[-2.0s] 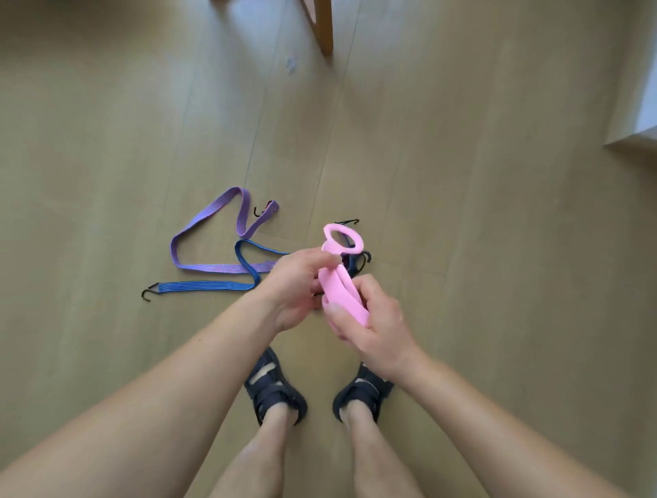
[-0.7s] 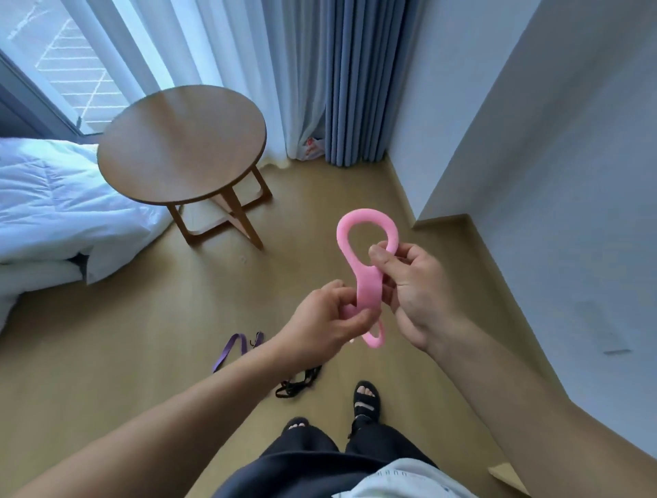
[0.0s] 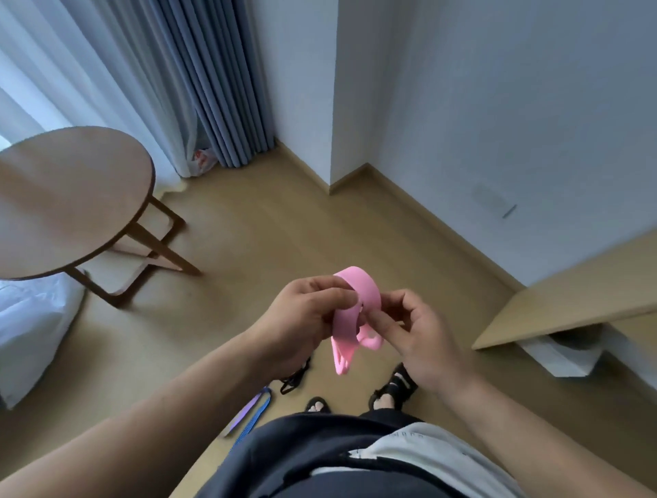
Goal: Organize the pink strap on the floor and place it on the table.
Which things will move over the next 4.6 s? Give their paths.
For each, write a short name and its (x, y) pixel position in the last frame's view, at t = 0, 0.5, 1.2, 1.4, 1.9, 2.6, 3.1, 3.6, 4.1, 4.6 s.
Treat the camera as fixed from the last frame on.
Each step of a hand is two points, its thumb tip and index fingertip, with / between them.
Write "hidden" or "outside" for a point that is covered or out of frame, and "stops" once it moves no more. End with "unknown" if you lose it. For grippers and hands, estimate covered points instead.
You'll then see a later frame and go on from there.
pink straps with loop handles: (355, 308) (556, 397) outside outside outside outside outside outside outside outside
left hand: (357, 303)/(360, 310) (484, 351)/(500, 342) outside outside outside outside outside outside outside outside
right hand: (366, 310)/(366, 307) (589, 372)/(571, 365) outside outside outside outside outside outside outside outside

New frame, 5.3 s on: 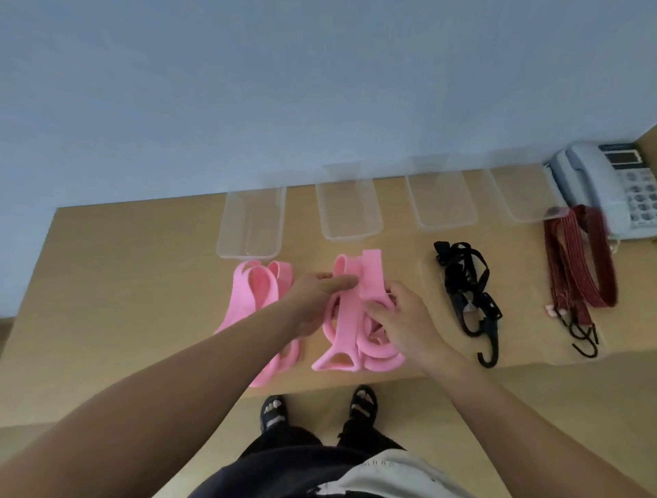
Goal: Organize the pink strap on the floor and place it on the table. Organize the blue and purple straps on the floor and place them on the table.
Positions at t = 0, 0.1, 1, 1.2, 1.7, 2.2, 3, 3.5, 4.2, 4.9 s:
left hand: (356, 284)/(353, 291) (353, 290)/(347, 285) (346, 312)/(335, 281) (347, 318)/(341, 292) (215, 395)/(215, 366) outside outside outside outside outside
right hand: (367, 301)/(366, 294) (370, 303)/(366, 299) (376, 308)/(387, 287) (375, 315)/(387, 280) (283, 347)/(290, 322) outside outside outside outside outside

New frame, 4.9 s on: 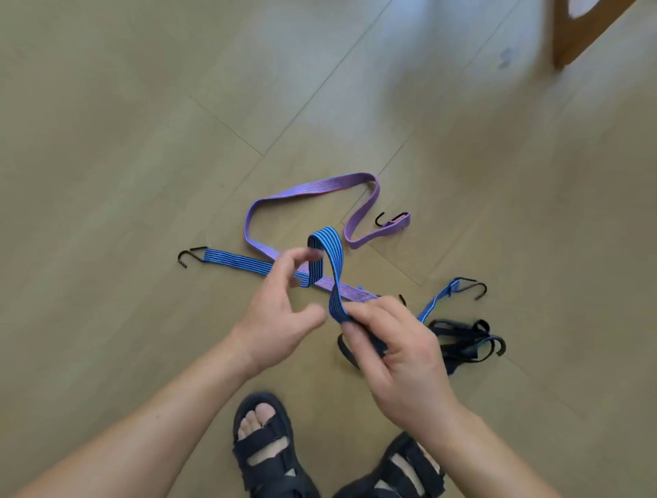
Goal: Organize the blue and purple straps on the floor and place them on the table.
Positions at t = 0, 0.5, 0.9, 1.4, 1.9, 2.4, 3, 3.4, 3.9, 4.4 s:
blue striped strap with hooks: (331, 262) (303, 281) (287, 270) (300, 263) (371, 245) hidden hidden hidden hidden hidden
purple strap with hooks: (318, 205) (318, 205) (318, 202) (325, 269) (446, 322) hidden hidden hidden hidden hidden
left hand: (328, 308)/(328, 257) (326, 292)/(334, 290) (301, 272)/(294, 269) (326, 256)/(337, 255) unknown
right hand: (350, 321)/(339, 308) (301, 263)/(296, 265) (347, 243)/(360, 234) (357, 346)/(342, 348) outside/(529, 433) unknown

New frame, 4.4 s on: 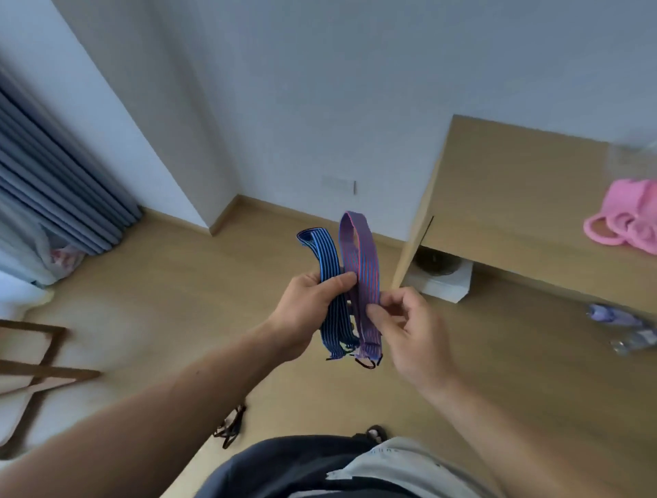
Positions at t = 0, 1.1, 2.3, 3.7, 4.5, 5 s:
blue striped strap with hooks: (331, 293) (595, 251) outside outside outside outside
purple strap with hooks: (363, 287) outside outside outside outside outside
left hand: (350, 276)/(360, 283) (645, 271)/(631, 276) outside outside outside outside
right hand: (369, 307)/(377, 308) outside outside outside outside outside

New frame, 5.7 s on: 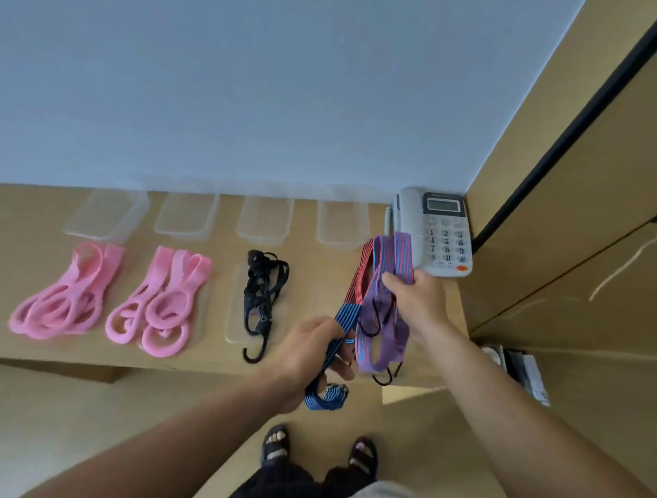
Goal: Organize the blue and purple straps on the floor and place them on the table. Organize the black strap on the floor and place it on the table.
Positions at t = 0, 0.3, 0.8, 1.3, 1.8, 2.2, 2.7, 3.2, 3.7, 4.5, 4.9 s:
blue striped strap with hooks: (331, 354) (327, 361) (335, 332) (348, 339) (373, 309) (373, 273) (388, 281) (380, 283) (353, 304) hidden hidden
purple strap with hooks: (385, 298) (387, 282) (393, 264) (393, 264) (393, 264) (393, 264) (393, 264) (393, 264) (393, 264) hidden hidden
left hand: (337, 332)/(350, 342) (343, 318)/(353, 329) (354, 294)/(369, 312) (353, 270)/(368, 281) (360, 319)/(360, 303) (365, 305)/(366, 298) (367, 313)/(362, 272) (355, 329)/(351, 294) (240, 400)/(247, 374) outside outside
right hand: (385, 279)/(388, 288) (377, 259)/(379, 261) (360, 317)/(348, 291) (323, 361)/(333, 333) (366, 303)/(364, 301) (369, 283)/(372, 295) (382, 304)/(397, 293) (370, 311)/(375, 286) (282, 387)/(294, 359) outside outside

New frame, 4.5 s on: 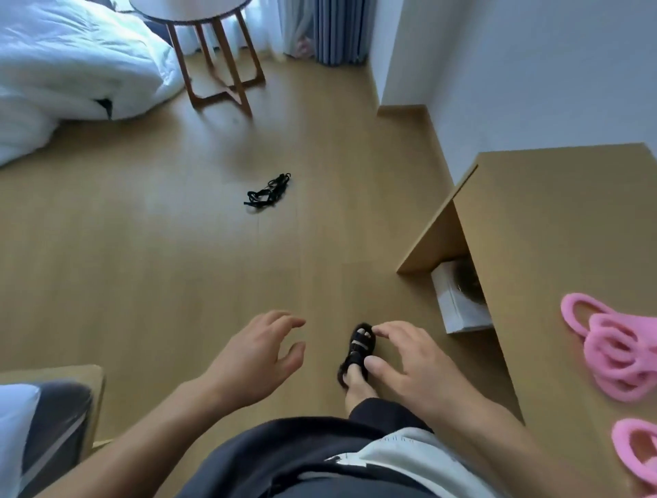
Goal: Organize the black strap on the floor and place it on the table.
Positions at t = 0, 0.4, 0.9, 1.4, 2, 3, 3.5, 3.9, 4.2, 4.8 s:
black strap with buckle: (268, 192) (268, 192) (268, 192) (268, 192) (271, 190) (266, 85) (267, 8) (260, 10) (270, 23) (320, 87)
left hand: (304, 341)/(304, 318) (272, 205)/(270, 193) (192, 129)/(191, 125) (217, 105)/(217, 109) (255, 184)/(254, 184) (254, 62)/(260, 67) outside outside outside (306, 65)/(319, 60)
right hand: (366, 356)/(369, 326) (319, 201)/(319, 187) (228, 111)/(231, 106) (246, 100)/(249, 100) (279, 187)/(273, 181) (256, 78)/(255, 73) outside outside outside (293, 31)/(316, 11)

